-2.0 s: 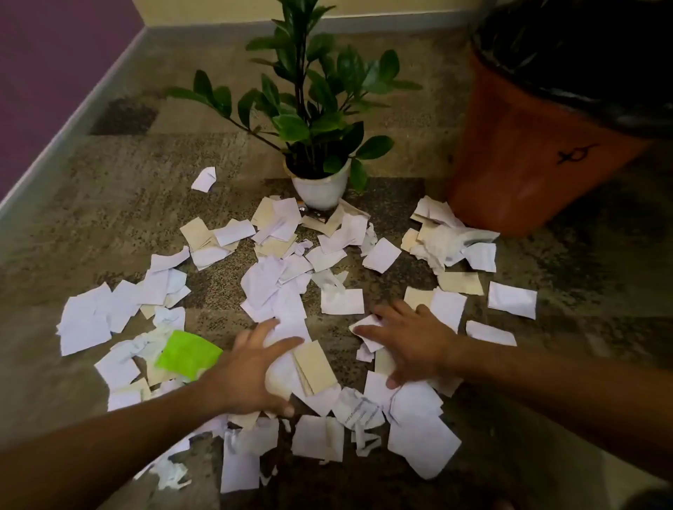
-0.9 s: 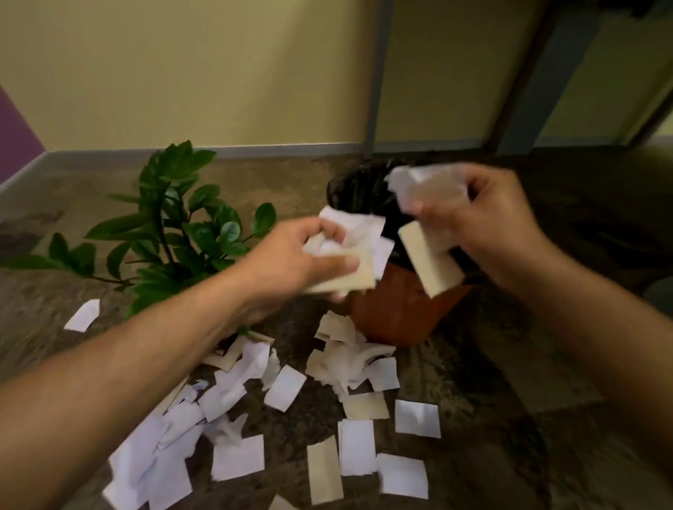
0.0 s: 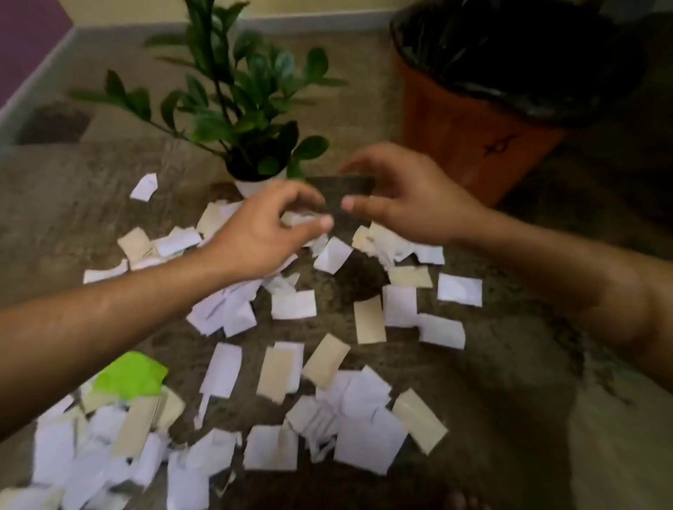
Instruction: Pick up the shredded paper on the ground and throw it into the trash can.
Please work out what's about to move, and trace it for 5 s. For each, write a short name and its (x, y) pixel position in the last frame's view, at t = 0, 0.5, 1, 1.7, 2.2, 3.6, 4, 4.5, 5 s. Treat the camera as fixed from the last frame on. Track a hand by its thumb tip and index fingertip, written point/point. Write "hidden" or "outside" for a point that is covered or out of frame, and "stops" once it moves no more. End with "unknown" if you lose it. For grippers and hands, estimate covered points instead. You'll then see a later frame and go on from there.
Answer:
bunch of white paper scraps: (276, 445) (276, 445) (244, 474) (216, 490) (269, 270) hidden hidden hidden hidden
bunch of white and beige paper scraps: (363, 415) (363, 415) (341, 414) (350, 398) (383, 238) hidden hidden hidden hidden
bunch of white and beige paper scraps: (373, 241) (373, 241) (373, 241) (373, 241) (373, 241) (373, 241) (387, 235) (391, 252) (349, 223)
bunch of crumpled white paper scraps: (408, 248) (408, 248) (408, 248) (408, 248) (408, 248) (408, 248) (409, 237) (406, 251) (388, 224)
left hand: (335, 218)/(326, 202) (271, 466)/(264, 362) (298, 467)/(301, 400) (271, 421)/(277, 419) (319, 258)/(316, 248) (367, 248)/(357, 199) (395, 262)/(393, 197) (388, 255)/(396, 239) (336, 226)/(347, 216)
right hand: (344, 199)/(342, 167) (353, 456)/(310, 363) (352, 447)/(313, 393) (341, 386)/(335, 367) (372, 221)/(378, 195) (389, 230)/(393, 202) (399, 269)/(405, 222) (412, 254)/(403, 247) (387, 236)/(385, 227)

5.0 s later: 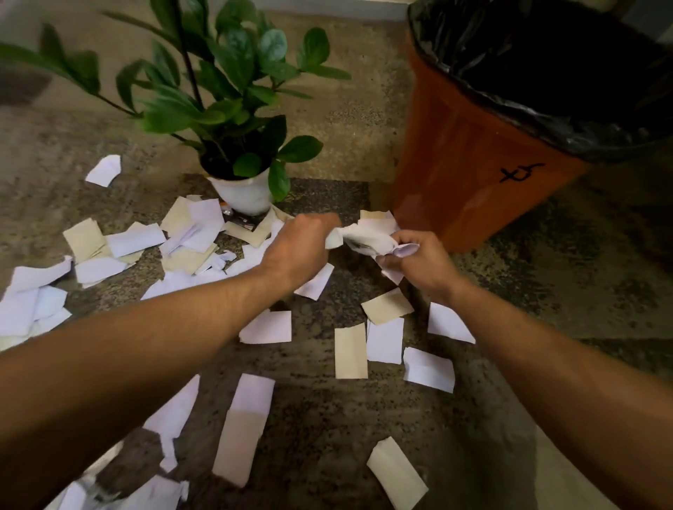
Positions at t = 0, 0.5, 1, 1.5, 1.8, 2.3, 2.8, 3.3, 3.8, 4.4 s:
bunch of white and beige paper scraps: (336, 238) (354, 172) outside hidden hidden hidden hidden hidden hidden hidden
bunch of crumpled white paper scraps: (381, 244) (432, 154) (607, 10) hidden hidden hidden hidden hidden hidden hidden
bunch of white and beige paper scraps: (376, 222) (376, 222) (376, 222) (376, 222) (376, 222) (398, 246) (375, 258) (348, 294) (335, 301) (318, 290)
bunch of white and beige paper scraps: (387, 311) (387, 311) (387, 311) (387, 311) (387, 311) (387, 311) (400, 316) (375, 315) (370, 325) (377, 312)
left hand: (321, 242)/(335, 231) (347, 199)/(354, 177) outside (402, 61)/(383, 46) (389, 237)/(378, 205) (415, 257)/(389, 209) (389, 269)/(386, 246) (340, 318)/(380, 277) (328, 314)/(344, 286) (328, 298)/(324, 273)
right hand: (379, 257)/(377, 247) (428, 185)/(431, 169) (573, 65)/(588, 57) (593, 94)/(597, 90) (464, 256)/(467, 247) (431, 340)/(448, 291) (401, 324)/(420, 287) (370, 343)/(374, 286) (372, 334)/(368, 307) (377, 319)/(378, 304)

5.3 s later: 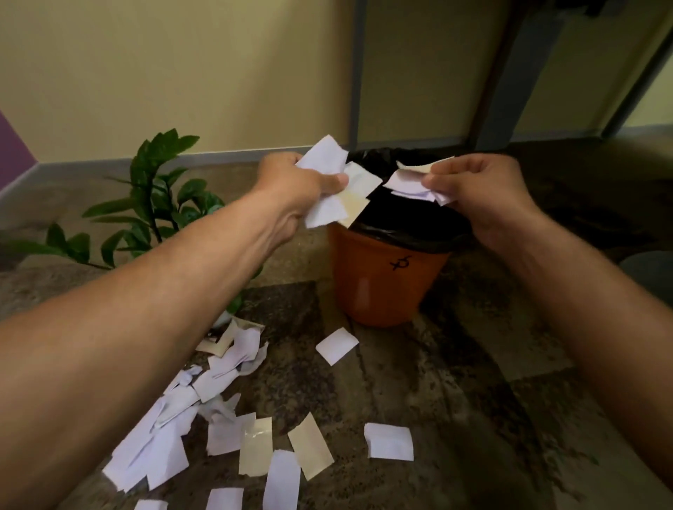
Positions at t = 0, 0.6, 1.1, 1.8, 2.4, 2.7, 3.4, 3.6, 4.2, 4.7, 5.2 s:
bunch of white and beige paper scraps: (336, 346) (336, 346) (342, 348) (336, 350) (270, 417) (281, 459) (284, 485) (278, 481) (276, 302) (366, 162) hidden
white and beige paper scraps: (389, 442) (389, 442) (377, 438) (341, 438) (305, 444) (319, 458) (331, 472) (329, 464) (344, 287) (424, 165) hidden
left hand: (353, 177)/(325, 166) (374, 213)/(361, 207) (345, 360)/(349, 327) (318, 366)/(342, 335) (273, 443)/(284, 397) outside/(280, 423) (289, 500)/(284, 449) (281, 484)/(280, 449) (279, 300)/(279, 276) (372, 159)/(355, 140) (314, 226)/(309, 211)
right hand: (421, 183)/(428, 173) (398, 224)/(401, 225) (366, 453)/(363, 397) (338, 449)/(327, 419) (295, 462)/(281, 417) (306, 460)/(303, 430) (311, 467)/(318, 445) (312, 457)/(314, 437) (339, 265)/(346, 256) (429, 141)/(430, 150) (323, 246)/(327, 221)

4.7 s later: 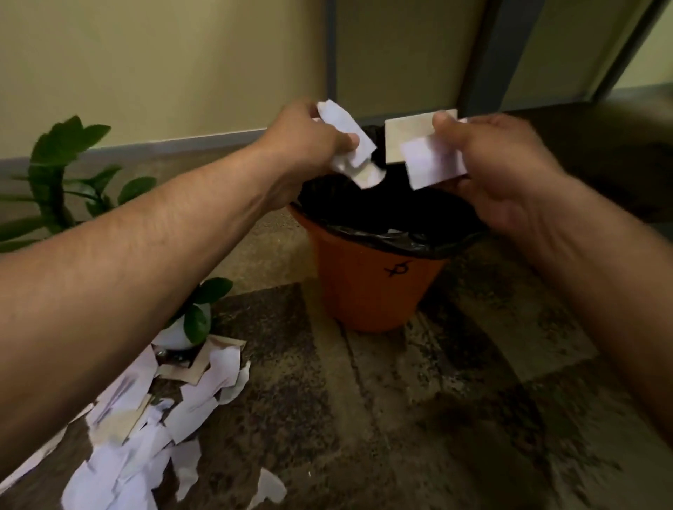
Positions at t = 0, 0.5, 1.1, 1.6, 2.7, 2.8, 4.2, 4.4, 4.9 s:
left hand: (357, 142)/(334, 118) (287, 236)/(280, 216) outside outside outside outside outside outside outside
right hand: (430, 115)/(431, 127) (300, 266)/(304, 231) outside outside (252, 509)/(254, 492) outside/(243, 495) outside outside outside

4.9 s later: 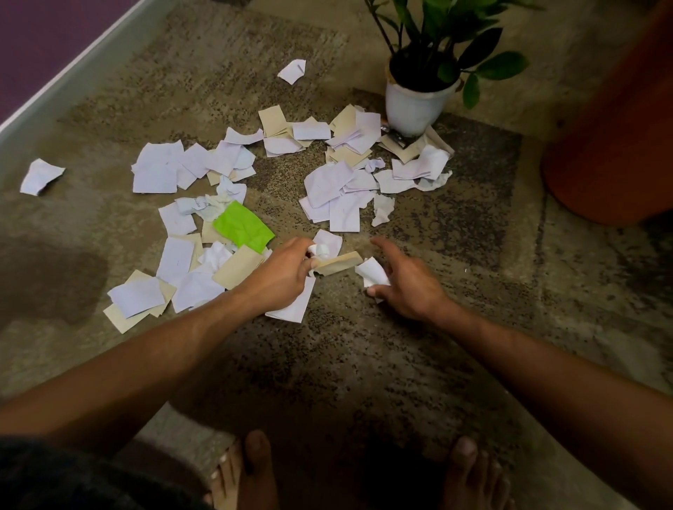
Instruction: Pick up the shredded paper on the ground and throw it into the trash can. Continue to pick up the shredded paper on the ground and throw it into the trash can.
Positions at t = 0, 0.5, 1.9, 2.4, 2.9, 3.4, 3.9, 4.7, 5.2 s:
bunch of white and beige paper scraps: (321, 265) (335, 254) (411, 180) outside hidden hidden hidden hidden hidden
bunch of white and beige paper scraps: (372, 273) (376, 273) (522, 140) outside hidden hidden hidden hidden hidden
bunch of white paper scraps: (336, 195) (336, 195) (336, 195) (336, 195) (336, 195) (336, 195) (336, 195) (353, 200) (347, 202)
bunch of white and beige paper scraps: (424, 162) (424, 162) (424, 162) (424, 162) (424, 162) (424, 162) (424, 162) (391, 176) (392, 175)
left hand: (313, 256)/(313, 254) (349, 243)/(325, 225) (447, 170)/(435, 166) outside outside (557, 23)/outside (369, 195)/(369, 146) (358, 220)/(366, 179) (346, 193)/(357, 179)
right hand: (366, 293)/(367, 244) (369, 285)/(372, 271) (485, 154)/(486, 136) outside outside (575, 1)/outside (426, 155)/(445, 125) (383, 199)/(388, 161) (410, 180)/(401, 175)

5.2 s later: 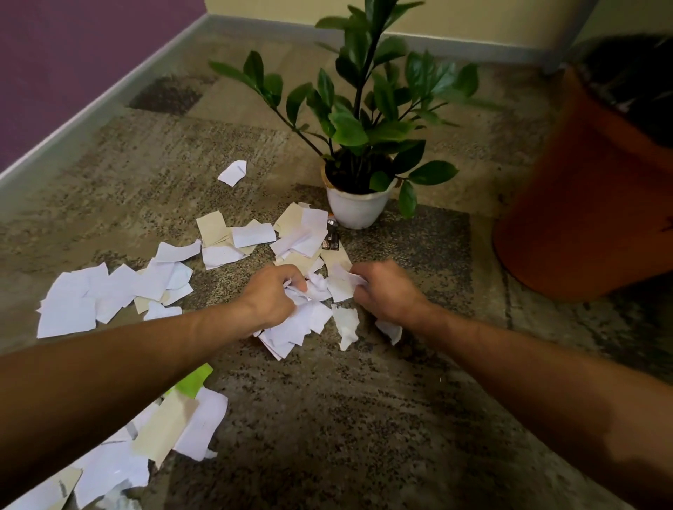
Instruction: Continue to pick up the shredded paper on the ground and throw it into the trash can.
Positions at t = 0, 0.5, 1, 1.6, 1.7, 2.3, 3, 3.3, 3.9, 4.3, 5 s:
bunch of white paper scraps: (298, 313) (411, 270) outside hidden hidden hidden hidden hidden hidden hidden hidden
bunch of white and beige paper scraps: (343, 278) (487, 207) outside hidden hidden hidden hidden hidden hidden hidden hidden
bunch of white and beige paper scraps: (300, 236) (300, 236) (300, 236) (300, 236) (300, 236) (300, 236) (307, 251) (307, 258) (293, 311) (277, 348) (261, 363)
bunch of torn white paper scraps: hidden hidden (353, 297) (353, 297) (353, 297) (353, 297) (344, 296) (344, 313) (347, 327) (350, 355) (354, 346)
left hand: (294, 304)/(304, 290) (400, 256)/(416, 231) outside outside outside (334, 302)/(332, 260) (340, 241)/(324, 201) (351, 243)/(331, 212) (333, 287)/(330, 262) (301, 355)/(329, 295) (290, 353)/(286, 312)
right hand: (363, 284)/(353, 277) (479, 224)/(476, 208) outside outside outside (375, 270)/(380, 244) (332, 289)/(338, 262) (332, 319)/(331, 286) (344, 327)/(345, 301) (359, 354)/(344, 334) (363, 362)/(346, 326)

